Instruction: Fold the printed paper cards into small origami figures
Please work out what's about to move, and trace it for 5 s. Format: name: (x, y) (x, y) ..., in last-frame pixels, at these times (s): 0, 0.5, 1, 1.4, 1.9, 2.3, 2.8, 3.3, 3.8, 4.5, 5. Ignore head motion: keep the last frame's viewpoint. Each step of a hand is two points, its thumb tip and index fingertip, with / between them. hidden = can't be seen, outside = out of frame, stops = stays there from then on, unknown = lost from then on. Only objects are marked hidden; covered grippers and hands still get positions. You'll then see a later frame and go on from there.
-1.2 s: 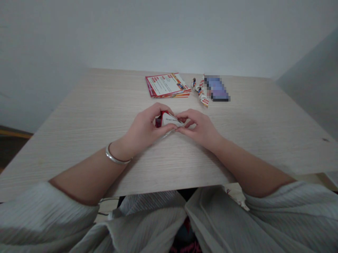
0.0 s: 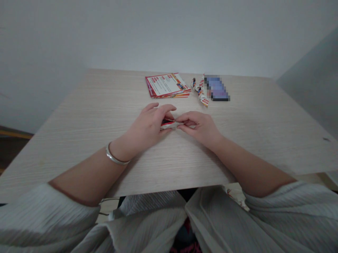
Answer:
folded printed paper: (169, 124) (170, 118) (170, 127) (171, 127) (173, 128) (173, 129) (174, 126) (176, 125) (176, 127) (178, 120) (180, 120)
left hand: (173, 128)/(175, 112) (173, 121)/(171, 118) (168, 117)/(172, 118) (171, 118)/(173, 119) (171, 118)/(171, 118) (172, 119)/(171, 122) (175, 120)/(174, 121) (174, 121)/(172, 124) stops
right hand: (178, 127)/(173, 124) (178, 124)/(177, 123) (180, 121)/(179, 120) (181, 118)/(180, 119) (181, 118)/(181, 120) (180, 119)/(181, 120) (181, 120)/(180, 123) (180, 120)/(177, 124) (180, 122)/(178, 126) (178, 121)/(176, 122) (181, 121)/(180, 123)

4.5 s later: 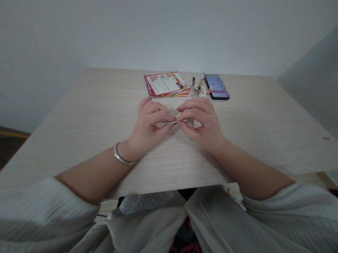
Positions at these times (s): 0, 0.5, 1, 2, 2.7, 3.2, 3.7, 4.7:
folded printed paper: (178, 119) (180, 119) (180, 120) (179, 118) (178, 114) (179, 109) (178, 106) (182, 101)
left hand: (175, 120)/(172, 124) (176, 121)/(172, 125) (177, 121)/(171, 125) (173, 119)/(167, 123) (173, 116)/(171, 118) (177, 118)/(175, 124) (170, 109)/(167, 112) (175, 107)/(177, 117)
right hand: (178, 120)/(176, 122) (182, 120)/(180, 122) (184, 121)/(183, 121) (187, 120)/(186, 116) (184, 117)/(183, 119) (184, 117)/(183, 120) (184, 116)/(185, 114) (181, 120)/(174, 118)

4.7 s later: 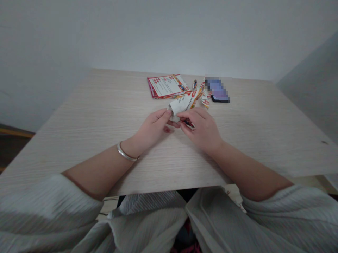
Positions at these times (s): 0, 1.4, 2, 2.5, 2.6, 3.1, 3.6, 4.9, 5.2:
folded printed paper: (183, 103) (178, 102) (177, 108) (177, 110) (177, 111) (179, 113) (180, 118) stops
left hand: (177, 109)/(179, 119) (162, 110)/(161, 107) (164, 117)/(170, 118) (167, 114)/(163, 96) (167, 116)/(167, 102) (172, 126)/(174, 125) (174, 136)/(180, 135) (173, 132)/(176, 134) (174, 131)/(178, 124)
right hand: (182, 121)/(176, 120) (182, 123)/(183, 108) (183, 116)/(192, 94) (188, 117)/(187, 112) (187, 117)/(185, 113) (191, 121)/(186, 120) (188, 130)/(184, 128) (183, 128)/(181, 130) (183, 124)/(187, 123)

